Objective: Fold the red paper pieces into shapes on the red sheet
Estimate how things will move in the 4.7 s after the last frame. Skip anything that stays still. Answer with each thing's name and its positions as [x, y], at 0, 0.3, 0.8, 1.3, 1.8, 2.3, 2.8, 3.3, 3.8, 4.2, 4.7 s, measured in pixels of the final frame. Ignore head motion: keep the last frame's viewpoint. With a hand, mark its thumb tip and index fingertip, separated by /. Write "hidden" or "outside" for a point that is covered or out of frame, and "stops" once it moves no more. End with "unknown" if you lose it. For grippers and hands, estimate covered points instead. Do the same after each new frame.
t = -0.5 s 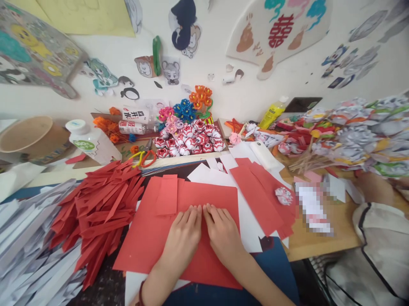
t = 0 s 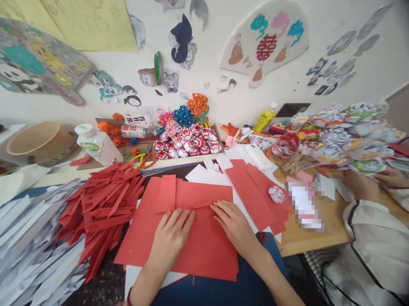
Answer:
folded red paper strip: [201, 212] [202, 211] [202, 212] [202, 210] [203, 208] [202, 209] [200, 212] [203, 209] [206, 208] stops
left hand: [185, 223]/[194, 213] [186, 223]/[195, 215] [191, 216]/[192, 218] [191, 213]/[190, 217] [189, 215]/[194, 209] [184, 225]/[196, 214] [180, 223]/[189, 218] [200, 209]/[197, 209] [198, 209]/[198, 208] [202, 208]/[202, 207] [202, 209]/[202, 207]
right hand: [219, 215]/[211, 206] [215, 212]/[211, 210] [213, 209]/[212, 214] [212, 209]/[214, 211] [215, 208]/[215, 204] [216, 208]/[215, 205] [215, 209]/[212, 204] [212, 208]/[211, 205] [215, 212]/[211, 206] stops

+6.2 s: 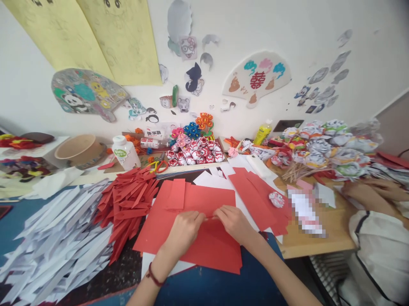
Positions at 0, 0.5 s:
folded red paper strip: [210, 218] [140, 191]
left hand: [201, 219]/[202, 223] [137, 203]/[143, 191]
right hand: [218, 213]/[217, 220] [210, 202]/[204, 201]

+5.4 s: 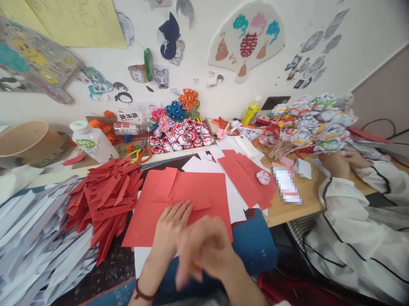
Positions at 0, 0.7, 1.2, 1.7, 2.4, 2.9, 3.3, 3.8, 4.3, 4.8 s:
left hand: [186, 216]/[192, 205] [179, 207]/[186, 197] [185, 215]/[193, 201] [185, 215]/[193, 198] [187, 217]/[192, 204] [187, 218]/[192, 204] [187, 218]/[193, 204] [188, 218]/[194, 204] [181, 222]/[187, 206] [173, 223]/[175, 209]

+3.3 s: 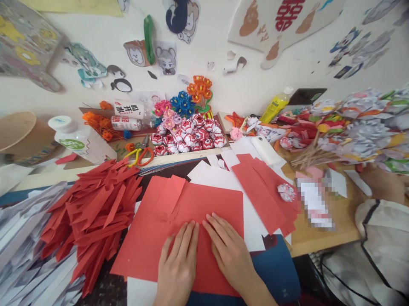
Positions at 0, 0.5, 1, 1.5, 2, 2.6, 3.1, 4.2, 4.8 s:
red paper rectangle: [200, 223] [201, 224] [198, 226] [190, 230] [194, 230] [201, 230] [208, 224] [207, 199] [206, 205]
left hand: [193, 247]/[200, 227] [194, 246]/[202, 227] [185, 249]/[192, 228] [174, 253]/[178, 233] [185, 249]/[193, 230] [184, 246]/[193, 228] [191, 232]/[198, 220] [208, 206]/[208, 198] [209, 215]/[208, 207]
right hand: [218, 238]/[204, 222] [218, 237]/[204, 223] [215, 236]/[203, 223] [216, 238]/[202, 225] [215, 240]/[197, 226] [228, 230]/[216, 224] [238, 232]/[222, 226] [210, 199]/[202, 194] [210, 208]/[207, 205]

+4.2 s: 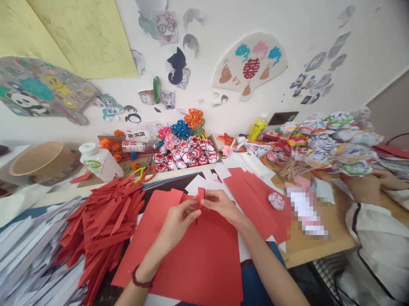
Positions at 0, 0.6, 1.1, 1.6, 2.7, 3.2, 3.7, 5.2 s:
red paper rectangle: [200, 204] [200, 210] [199, 230] [198, 243] stops
left hand: [201, 210]/[202, 205] [202, 217]/[203, 214] [198, 229]/[197, 241] [192, 226]/[192, 235] [190, 231]/[194, 224] [190, 234]/[195, 223] [190, 235]/[196, 223] [189, 238]/[196, 223]
right hand: [201, 202]/[196, 201] [202, 210]/[201, 211] [202, 227]/[197, 223] [202, 232]/[205, 242] [206, 224]/[200, 222] [205, 225]/[200, 222] stops

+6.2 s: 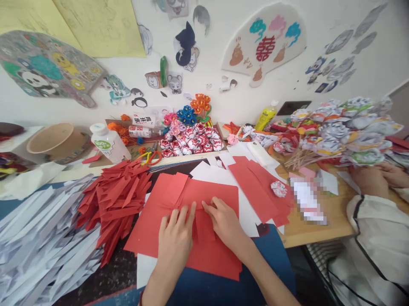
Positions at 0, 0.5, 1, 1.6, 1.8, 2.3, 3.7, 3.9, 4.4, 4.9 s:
left hand: [184, 223]/[195, 206] [186, 221]/[200, 205] [198, 206]/[197, 212] [196, 209]/[196, 208] [194, 213]/[192, 211] [198, 205]/[197, 212] [195, 213]/[204, 201] [194, 212]/[204, 200] stops
right hand: [213, 210]/[202, 204] [218, 215]/[205, 204] [215, 217]/[207, 206] [215, 210]/[218, 221] [221, 208]/[220, 217] [212, 203]/[211, 206] [215, 208]/[208, 202] stops

